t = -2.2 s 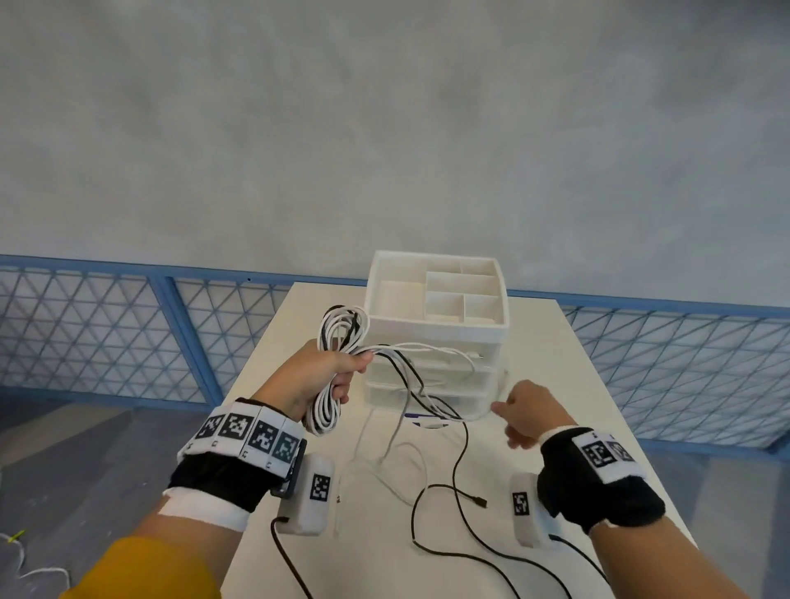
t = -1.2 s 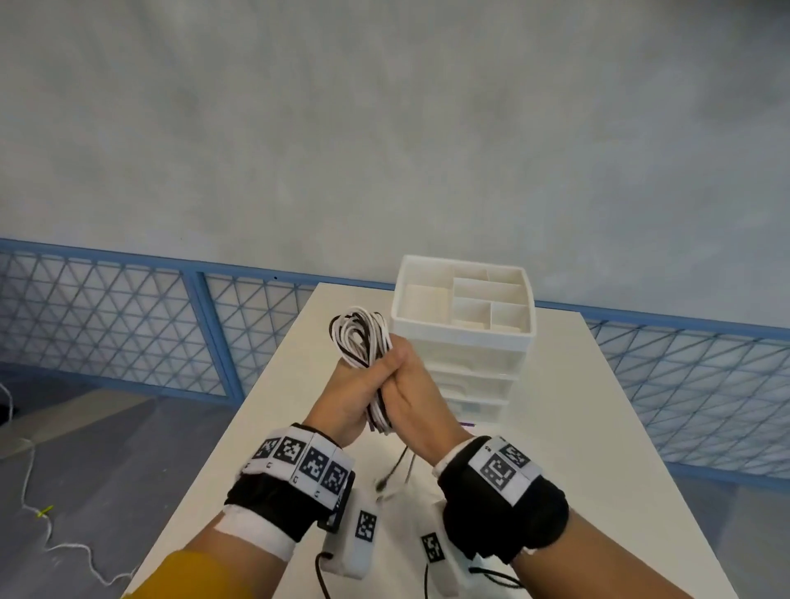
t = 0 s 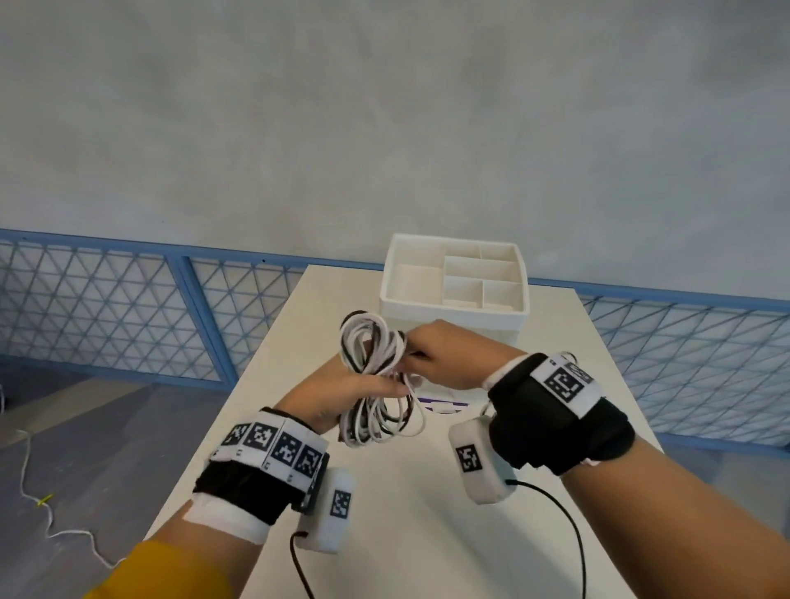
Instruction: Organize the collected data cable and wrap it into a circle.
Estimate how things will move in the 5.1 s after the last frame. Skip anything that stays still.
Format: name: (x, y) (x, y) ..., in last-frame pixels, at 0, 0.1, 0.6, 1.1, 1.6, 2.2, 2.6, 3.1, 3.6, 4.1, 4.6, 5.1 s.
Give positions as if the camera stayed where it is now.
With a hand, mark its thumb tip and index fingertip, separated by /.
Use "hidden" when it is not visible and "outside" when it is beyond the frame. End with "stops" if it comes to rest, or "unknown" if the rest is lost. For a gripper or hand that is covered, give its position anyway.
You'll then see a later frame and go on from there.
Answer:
bundle of black and white data cables: (373, 377) (373, 377) (351, 359) (380, 365) (378, 363) (340, 331) (308, 323) (320, 322) (308, 312) (287, 318) (381, 370) (364, 350)
left hand: (406, 397)/(417, 370) (410, 387)/(416, 371) (385, 365)/(387, 360) (416, 355)/(408, 353) (410, 358)/(410, 341) (373, 310)/(359, 325) (334, 294)/(327, 315) (346, 298)/(337, 317) (339, 290)/(327, 307) (327, 296)/(304, 311) (422, 382)/(412, 360) (401, 341)/(392, 328)
right hand: (393, 358)/(398, 368) (389, 360)/(392, 369) (449, 383)/(438, 397) (405, 344)/(403, 352) (401, 368)/(390, 321) (476, 393)/(477, 390) (505, 399)/(504, 414) (473, 425)/(451, 378) (430, 404)/(407, 374) (451, 361)/(451, 384) (405, 349)/(409, 372) (455, 317)/(437, 334)

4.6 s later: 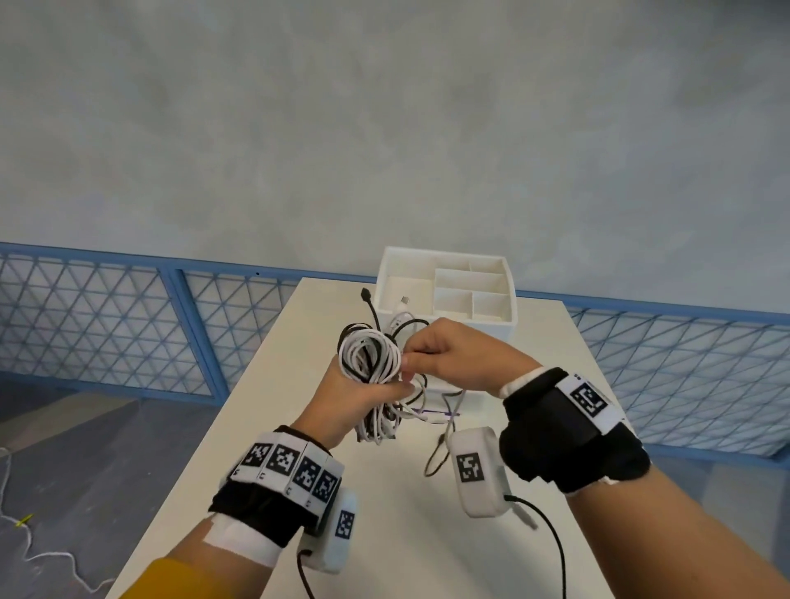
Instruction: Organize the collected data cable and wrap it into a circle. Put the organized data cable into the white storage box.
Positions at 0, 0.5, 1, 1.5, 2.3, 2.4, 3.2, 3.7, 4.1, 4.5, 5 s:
bundle of black and white data cables: (374, 377) (358, 358) (360, 361) (377, 370) (344, 357) (361, 361) (375, 359) (329, 360) (363, 343) (453, 309) (465, 363)
translucent storage box drawer: (443, 337) (443, 337) (443, 337) (443, 337) (443, 337) (443, 337) (443, 337) (443, 337) (425, 352) (440, 359) (462, 375)
left hand: (413, 389)/(404, 368) (393, 350)/(384, 336) (388, 343)/(386, 341) (414, 364)/(417, 339) (371, 359)/(361, 339) (390, 369)/(383, 344) (411, 363)/(401, 335) (352, 367)/(341, 347) (364, 361)/(365, 338) (432, 308)/(444, 299) (447, 366)/(456, 357)
right hand: (397, 356)/(400, 379) (444, 326)/(427, 343) (403, 346)/(407, 353) (403, 335)/(393, 325) (419, 356)/(419, 375) (402, 339)/(413, 356) (417, 308)/(408, 319) (432, 347)/(428, 345) (427, 397)/(438, 380) (481, 375)/(467, 369) (494, 412)/(484, 407)

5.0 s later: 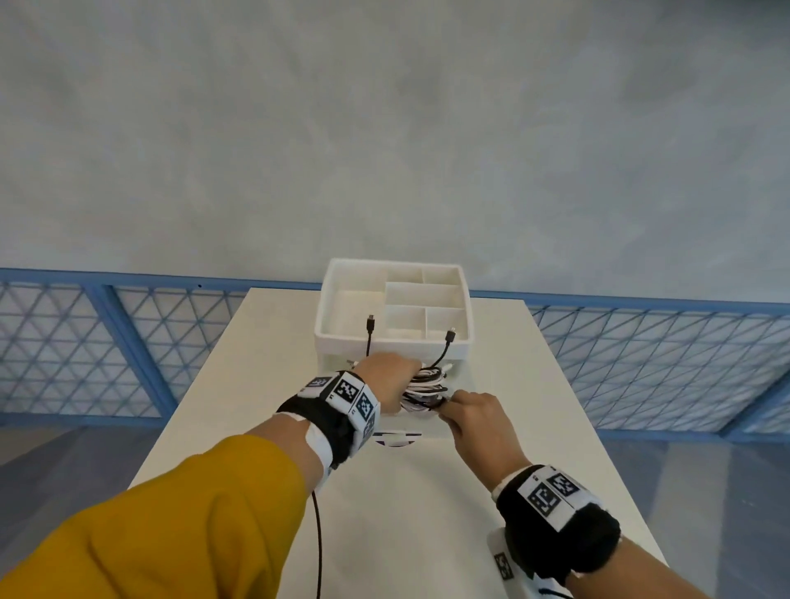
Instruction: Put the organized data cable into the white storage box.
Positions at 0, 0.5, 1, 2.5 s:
bundle of black and white data cables: (420, 387) (406, 382) (384, 385) (409, 374)
translucent storage box drawer: (407, 416) (405, 409) (383, 405) (377, 395)
left hand: (400, 391)/(410, 380) (400, 393)/(392, 382) (361, 336)/(350, 317) (416, 398)/(414, 388)
right hand: (452, 441)/(440, 437) (442, 420)/(430, 404) (411, 409)/(404, 374) (423, 410)/(414, 414)

